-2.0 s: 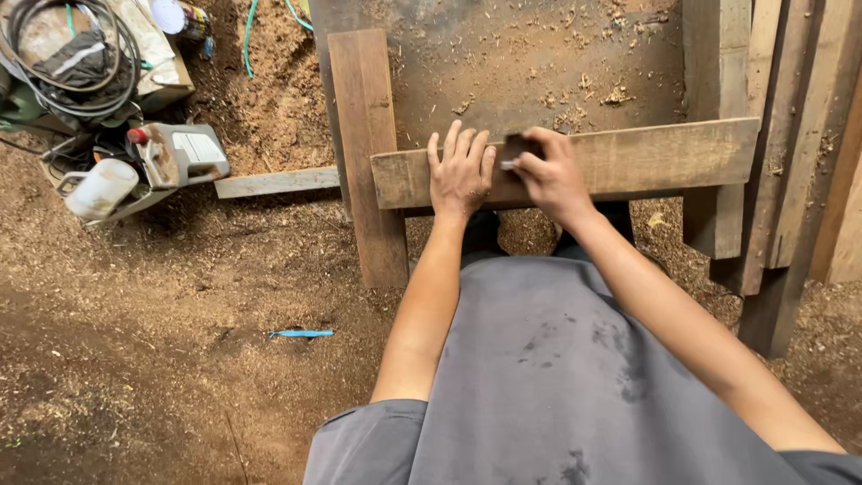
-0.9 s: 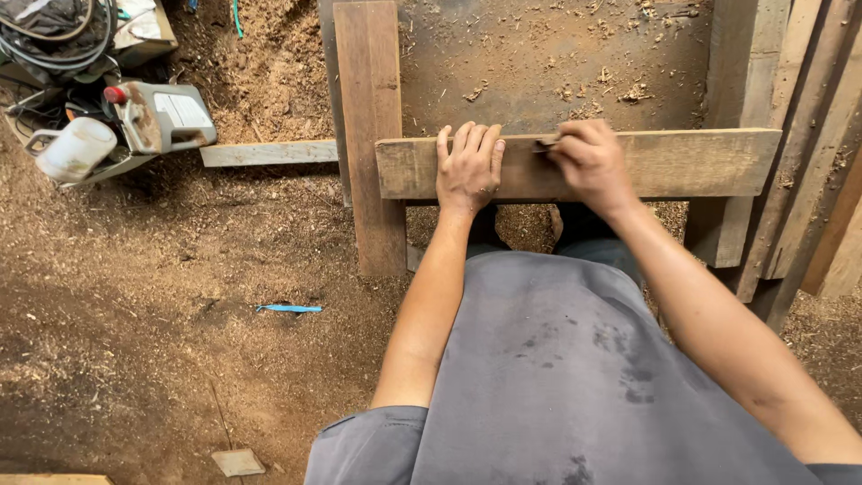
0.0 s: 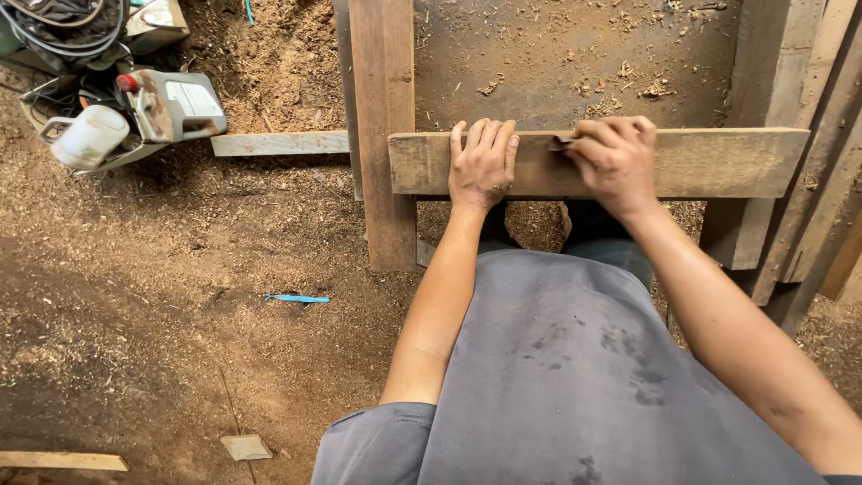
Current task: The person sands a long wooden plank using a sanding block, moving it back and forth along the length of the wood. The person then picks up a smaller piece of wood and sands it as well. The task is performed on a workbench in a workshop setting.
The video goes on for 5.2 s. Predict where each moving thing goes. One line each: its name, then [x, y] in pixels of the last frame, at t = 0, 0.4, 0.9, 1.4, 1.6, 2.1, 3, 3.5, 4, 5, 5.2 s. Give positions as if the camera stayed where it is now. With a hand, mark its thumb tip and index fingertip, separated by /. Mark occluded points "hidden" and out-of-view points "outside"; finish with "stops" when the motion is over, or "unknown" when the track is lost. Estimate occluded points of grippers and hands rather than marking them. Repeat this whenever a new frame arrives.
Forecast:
curled dark sandpaper piece: [568, 141] [559, 138] [529, 138] [536, 134] [592, 133] [564, 137] [527, 121] [504, 133] [541, 130] [550, 144] [506, 151]
left hand: [514, 138]/[510, 120] [515, 136]/[509, 120] [510, 129]/[505, 111] [497, 125]/[499, 104] [489, 127]/[483, 107] [486, 122]/[479, 111] [491, 127]/[484, 112] [489, 128]/[484, 115] stops
right hand: [572, 150]/[580, 148] [569, 154]/[572, 147] [537, 155]/[538, 150] [542, 147]/[543, 141] [599, 147]/[598, 135] [563, 153]/[565, 143] [532, 142]/[520, 124] [521, 151]/[503, 138] [543, 154]/[528, 130] [560, 160]/[544, 140] [522, 165]/[503, 146]

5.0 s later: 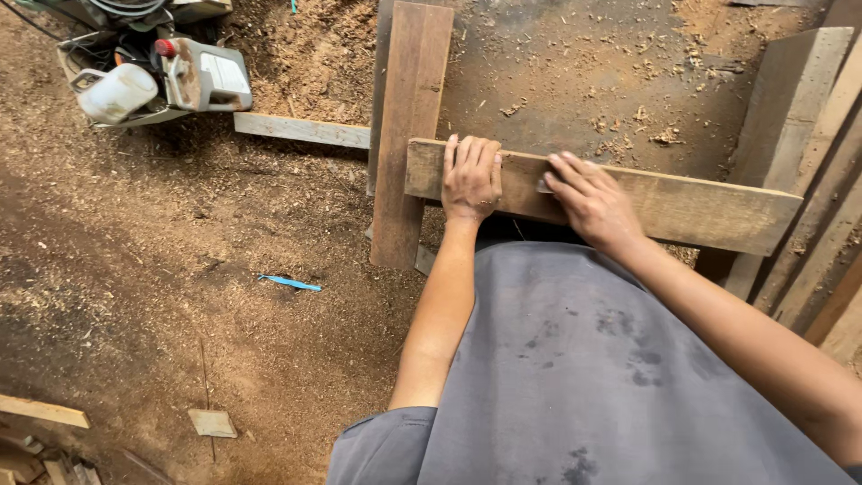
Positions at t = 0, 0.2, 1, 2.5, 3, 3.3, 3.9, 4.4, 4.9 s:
curled dark sandpaper piece: [552, 179] [510, 178] [593, 193] [581, 194] [578, 185] [565, 180] [599, 181] [559, 177] [545, 178]
right hand: [559, 195]/[548, 174] [523, 194]/[508, 173] [584, 209]/[578, 190] [587, 202]/[591, 203] [585, 191]/[586, 194] [573, 189]/[572, 186] [609, 187]/[609, 194] [563, 183]/[564, 179] [554, 183]/[554, 184]

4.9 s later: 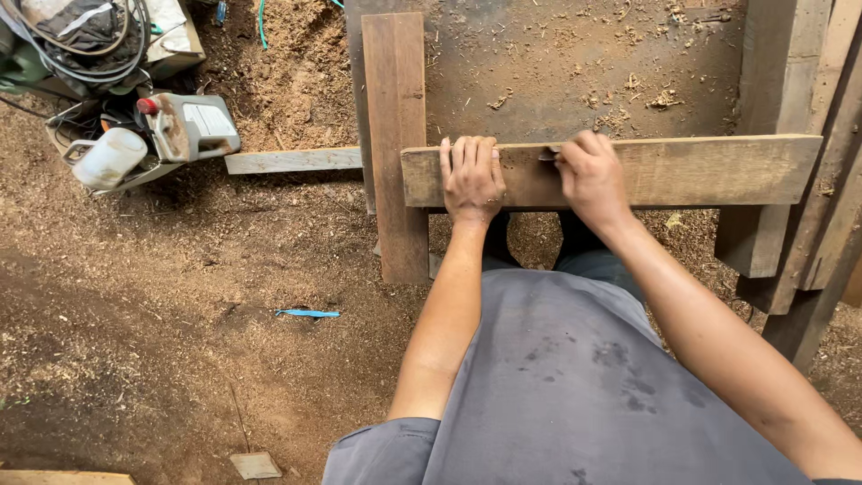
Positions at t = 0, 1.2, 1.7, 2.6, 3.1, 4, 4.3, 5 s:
long light-brown wooden plank: [609, 172] [606, 172] [605, 171] [606, 174] [598, 173] [629, 136] [624, 144] [627, 149]
curled dark sandpaper piece: [552, 155] [525, 173] [535, 189] [538, 193] [608, 184] [604, 117] [598, 96] [612, 43]
left hand: [493, 150]/[490, 139] [491, 151]/[489, 140] [491, 150]/[488, 138] [492, 150]/[490, 140] [482, 198]/[504, 132] [540, 158]/[561, 128] [540, 166]/[560, 132] [535, 165]/[551, 140]
right hand: [562, 158]/[563, 159] [530, 181]/[530, 170] [540, 193]/[536, 180] [547, 205]/[540, 197] [598, 201]/[599, 194] [605, 119]/[606, 119] [594, 97]/[596, 96] [644, 169]/[636, 128]

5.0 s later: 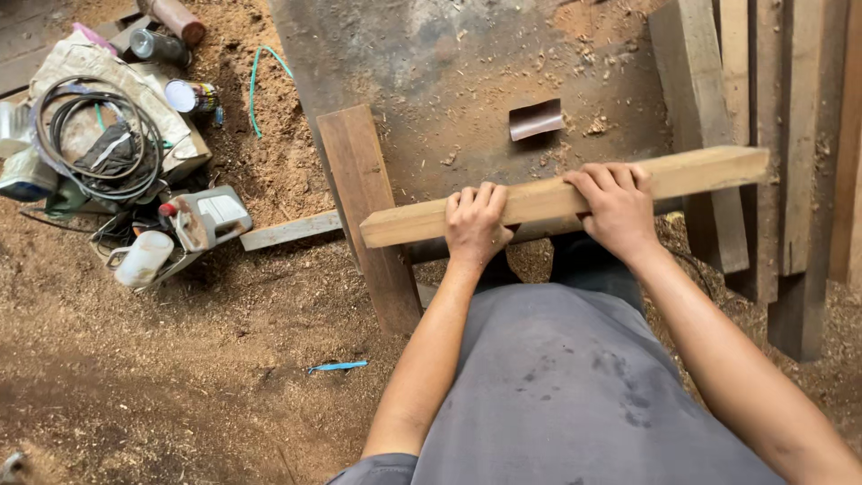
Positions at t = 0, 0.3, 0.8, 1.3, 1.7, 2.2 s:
long light-brown wooden plank: [566, 195] [556, 198] [542, 192] [405, 205] [393, 185] [399, 177]
left hand: [490, 218]/[498, 196] [491, 216]/[499, 193] [505, 223]/[505, 200] [434, 246]/[410, 251] [412, 221]/[379, 218] [440, 220]/[374, 215]
right hand: [585, 210]/[568, 177] [583, 213]/[571, 179] [579, 196]/[561, 168] [463, 231]/[387, 241] [421, 191]/[375, 204] [417, 186]/[366, 197]

